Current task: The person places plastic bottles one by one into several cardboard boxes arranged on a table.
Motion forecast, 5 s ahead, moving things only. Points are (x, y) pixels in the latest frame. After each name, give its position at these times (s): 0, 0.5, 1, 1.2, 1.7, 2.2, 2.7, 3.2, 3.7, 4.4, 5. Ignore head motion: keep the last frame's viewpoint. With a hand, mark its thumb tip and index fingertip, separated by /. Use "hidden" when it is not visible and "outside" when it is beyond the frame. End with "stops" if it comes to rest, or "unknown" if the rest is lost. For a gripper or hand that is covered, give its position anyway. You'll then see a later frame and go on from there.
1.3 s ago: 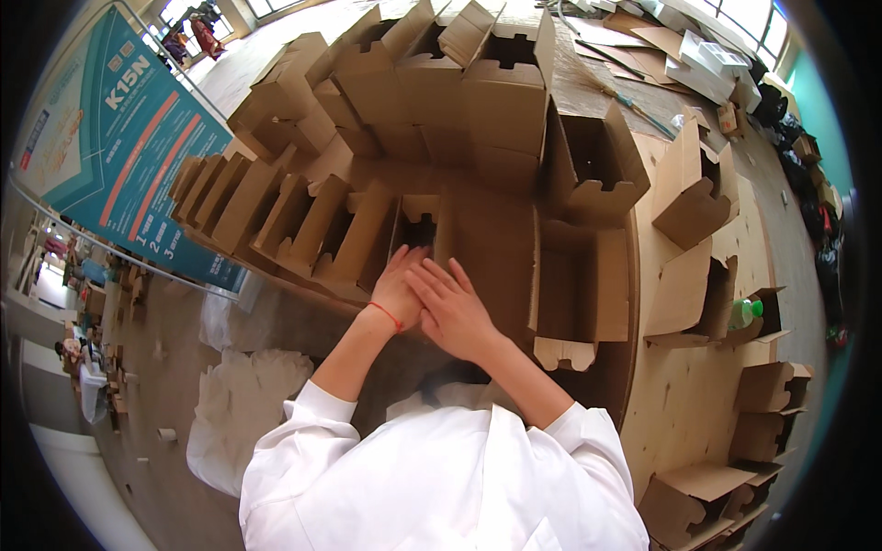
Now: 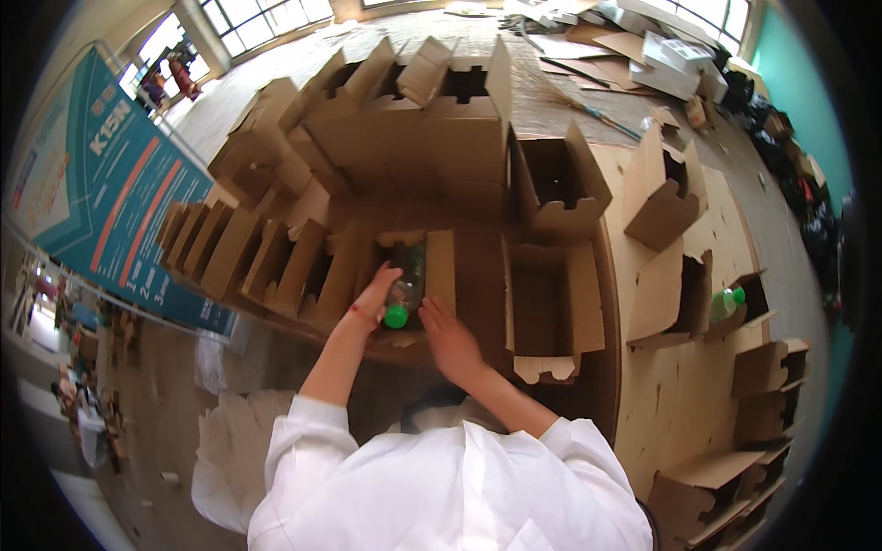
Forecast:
clear plastic bottle with green cap: (405, 282) (566, 325) (556, 319) (562, 304) (561, 308) (554, 291) (552, 302) hidden hidden hidden hidden
brown cardboard box: (411, 280) (397, 289) (397, 289) (397, 289) (397, 289) (397, 289) (397, 289) (397, 289) (397, 289) (482, 285) (476, 285)
left hand: (399, 266)/(388, 260) (556, 312)/(568, 292) (568, 316)/(547, 296) (568, 321)/(559, 287) (570, 332)/(573, 284) (554, 323)/(562, 295) (507, 347)/(525, 330) (547, 341)/(555, 303) (523, 320)/(520, 286) (506, 298)/(504, 299) (321, 266)/(314, 252)
right hand: (432, 333)/(424, 317) (592, 327)/(609, 301) (588, 335)/(588, 306) (589, 337)/(581, 323) (587, 340)/(578, 328) (584, 341)/(576, 328) (592, 304)/(602, 272) (567, 270)/(574, 240) (538, 281)/(544, 251) (537, 277)/(544, 253) (532, 259)/(530, 261)

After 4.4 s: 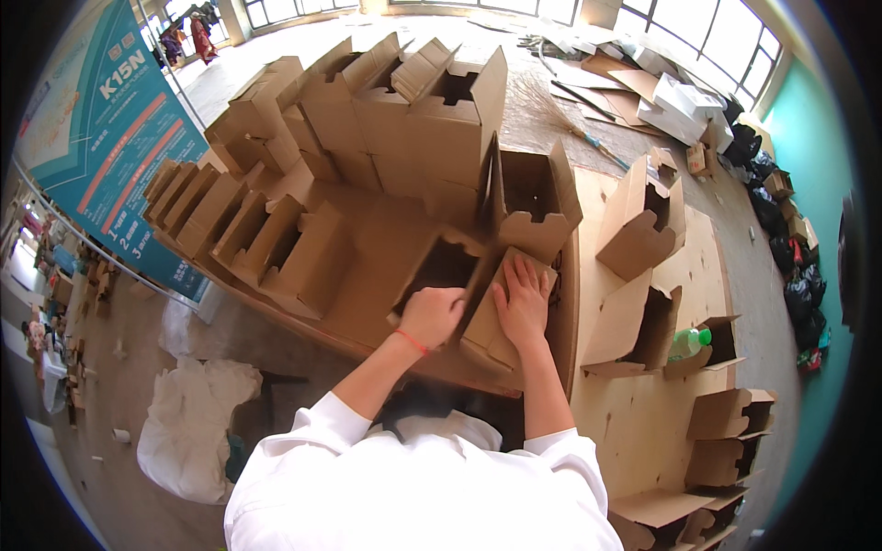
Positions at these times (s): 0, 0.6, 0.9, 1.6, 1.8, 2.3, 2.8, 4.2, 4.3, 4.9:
clear plastic bottle with green cap: hidden hidden hidden hidden hidden hidden (289, 252) (439, 279) (439, 279) hidden
left hand: (462, 299)/(461, 301) (290, 237)/(287, 224) (312, 265)/(327, 261) (303, 301)/(302, 298) (317, 299)/(305, 280) (323, 299)/(317, 272) (295, 235)/(284, 225) (417, 333)/(426, 309) (396, 341)/(416, 306) (420, 301)/(425, 284)
right hand: (498, 285)/(510, 264) (496, 267)/(496, 269) (507, 272)/(508, 269) (498, 278)/(502, 267) (497, 279)/(501, 269) (495, 276)/(499, 267) (491, 277)/(498, 265) (488, 279)/(495, 274) (489, 281)/(495, 275) (444, 281)/(455, 258)

